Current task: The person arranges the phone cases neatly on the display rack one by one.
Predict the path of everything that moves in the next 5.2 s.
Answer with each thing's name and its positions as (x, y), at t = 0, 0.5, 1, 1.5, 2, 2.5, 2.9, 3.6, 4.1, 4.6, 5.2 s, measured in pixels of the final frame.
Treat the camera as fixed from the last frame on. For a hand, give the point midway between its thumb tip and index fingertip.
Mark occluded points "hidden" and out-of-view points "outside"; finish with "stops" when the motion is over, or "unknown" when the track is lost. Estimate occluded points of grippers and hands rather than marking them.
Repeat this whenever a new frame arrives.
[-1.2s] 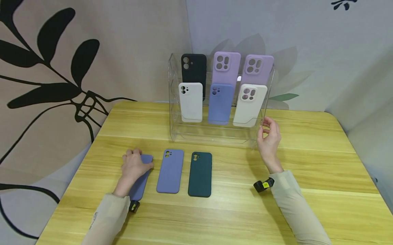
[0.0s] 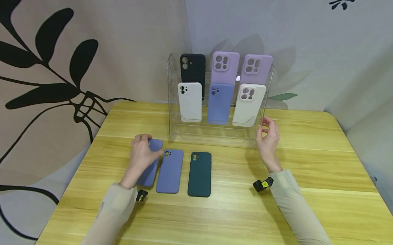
lavender blue phone case: (150, 163) (158, 155) (170, 144) (182, 127) (189, 117) (191, 118) (190, 118) (190, 122) stops
left hand: (153, 144) (161, 135) (172, 125) (182, 109) (188, 103) (190, 109) (189, 109) (190, 113) (191, 113) (191, 116) (180, 121)

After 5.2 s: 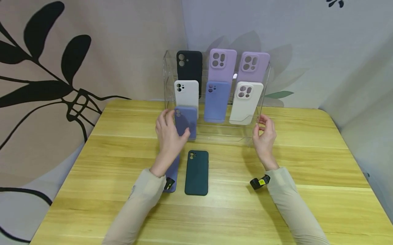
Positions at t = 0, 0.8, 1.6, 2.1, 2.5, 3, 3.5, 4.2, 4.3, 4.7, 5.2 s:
lavender blue phone case: (169, 171) (169, 171) (169, 171) (167, 170) (167, 171) (170, 167) (178, 160) (190, 149) (191, 148) (203, 135) (216, 122)
left hand: (177, 120) (166, 138) (167, 154) (169, 157) (170, 157) (172, 152) (179, 145) (190, 135) (191, 134) (203, 122) (215, 112)

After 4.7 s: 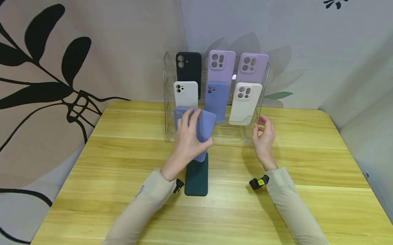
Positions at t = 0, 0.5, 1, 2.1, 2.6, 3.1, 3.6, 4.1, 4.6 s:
lavender blue phone case: (202, 135) (215, 122) (217, 117) (217, 120) (217, 121) (217, 123) (215, 124) stops
left hand: (202, 123) (214, 113) (217, 108) (219, 112) (219, 113) (218, 116) (215, 118) (209, 129) (201, 145)

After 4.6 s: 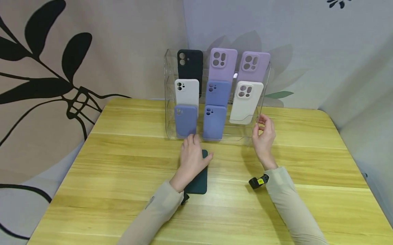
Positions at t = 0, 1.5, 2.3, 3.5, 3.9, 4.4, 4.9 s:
dark green phone case: (196, 171) (196, 172) (205, 160) (241, 123) (246, 115) (248, 117) (247, 121)
left hand: (201, 144) (200, 159) (208, 145) (242, 111) (247, 105) (249, 106) (249, 112)

